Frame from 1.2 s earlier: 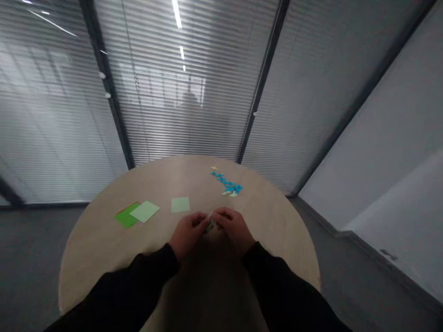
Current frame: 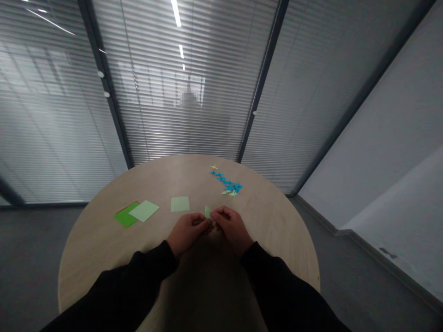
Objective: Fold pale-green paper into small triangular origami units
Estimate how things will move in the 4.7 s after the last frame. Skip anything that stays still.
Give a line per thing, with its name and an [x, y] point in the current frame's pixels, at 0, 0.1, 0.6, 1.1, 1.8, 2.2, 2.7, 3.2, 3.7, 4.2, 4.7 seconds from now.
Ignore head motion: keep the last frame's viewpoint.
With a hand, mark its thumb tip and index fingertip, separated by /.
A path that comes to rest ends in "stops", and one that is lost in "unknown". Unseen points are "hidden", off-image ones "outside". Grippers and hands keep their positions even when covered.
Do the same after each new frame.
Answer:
folded pale-green paper: [208, 213] [207, 214] [206, 213] [204, 214] [210, 225] [212, 226] [210, 224] [208, 217] stops
left hand: [214, 220]/[211, 228] [215, 221]/[212, 229] [215, 219]/[214, 221] [211, 214]/[207, 204] [215, 219]/[213, 220] [215, 220]/[215, 227] [213, 219]/[212, 221] [209, 216]/[209, 218] [210, 215]/[210, 217] [209, 216]/[209, 224] [208, 215]/[209, 226]

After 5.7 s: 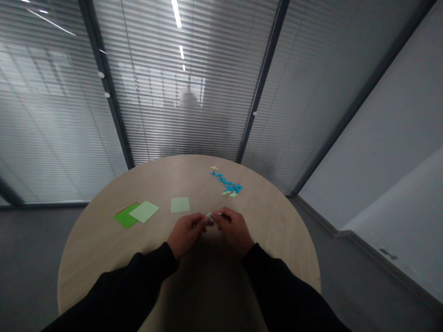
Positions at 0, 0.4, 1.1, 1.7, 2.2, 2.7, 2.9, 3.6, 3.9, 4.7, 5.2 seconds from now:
left hand: [211, 218]/[212, 226] [210, 219]/[209, 228] [208, 215]/[206, 225] [210, 215]/[208, 227] [208, 215]/[208, 227] [210, 222]/[210, 215] [209, 218]/[210, 215] [208, 217]/[211, 213] [210, 216]/[210, 216] [210, 218]/[209, 217] [211, 216]/[205, 214]
right hand: [212, 214]/[212, 220] [210, 217]/[212, 220] [215, 213]/[214, 222] [213, 217]/[216, 228] [212, 218]/[216, 228] [214, 216]/[216, 227] [214, 218]/[216, 205] [215, 217]/[213, 217] [215, 216]/[213, 217] [216, 218]/[215, 218] [215, 217]/[219, 214]

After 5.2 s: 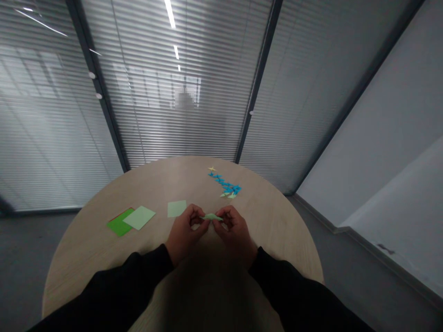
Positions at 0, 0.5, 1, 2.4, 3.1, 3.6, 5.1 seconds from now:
left hand: [209, 220]/[203, 218] [211, 222]/[205, 218] [210, 223]/[208, 219] [212, 223]/[209, 224] [209, 217]/[208, 222] [211, 219]/[210, 220] [211, 221]/[210, 227]
right hand: [214, 221]/[218, 217] [211, 222]/[216, 218] [210, 223]/[212, 220] [210, 223]/[213, 221] [211, 219]/[212, 221] [210, 224]/[211, 226] [211, 226]/[213, 228]

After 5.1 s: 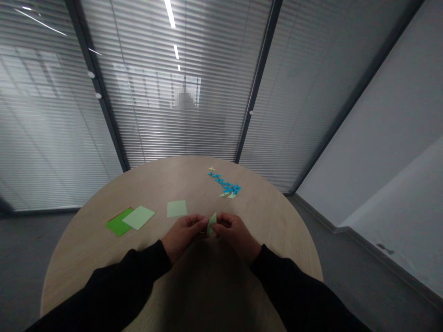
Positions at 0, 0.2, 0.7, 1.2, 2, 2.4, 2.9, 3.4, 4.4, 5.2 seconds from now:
left hand: [210, 220]/[209, 226] [210, 221]/[210, 227] [209, 221]/[211, 224] [212, 224]/[208, 228] [211, 219]/[208, 225] [206, 222]/[205, 228] [207, 221]/[205, 228] [207, 217]/[201, 215] [209, 218]/[210, 221] [210, 218]/[209, 220]

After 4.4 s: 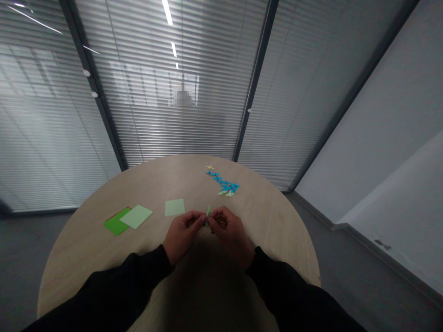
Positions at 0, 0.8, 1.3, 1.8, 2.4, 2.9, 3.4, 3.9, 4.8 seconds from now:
left hand: [207, 217]/[208, 219] [208, 217]/[207, 219] [209, 216]/[207, 217] [210, 218]/[210, 221] [207, 215]/[208, 219] [209, 218]/[208, 223] [211, 222]/[211, 224] [214, 224]/[212, 226] [214, 224]/[213, 230]

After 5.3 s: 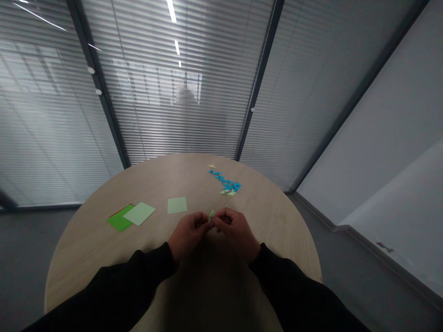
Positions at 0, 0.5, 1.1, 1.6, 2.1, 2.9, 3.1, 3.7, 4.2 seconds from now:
left hand: [217, 222]/[213, 227] [210, 216]/[208, 214] [208, 214]/[208, 214] [209, 215]/[207, 213] [211, 216]/[212, 214] [211, 219]/[211, 216] [212, 219]/[211, 216] [208, 215]/[208, 216] [208, 214]/[209, 213]
right hand: [212, 219]/[215, 222] [212, 215]/[213, 218] [211, 215]/[211, 211] [211, 216]/[210, 212] [212, 216]/[213, 213] [213, 217]/[211, 215] [213, 216]/[211, 215] [212, 218]/[211, 215] [214, 216]/[214, 214]

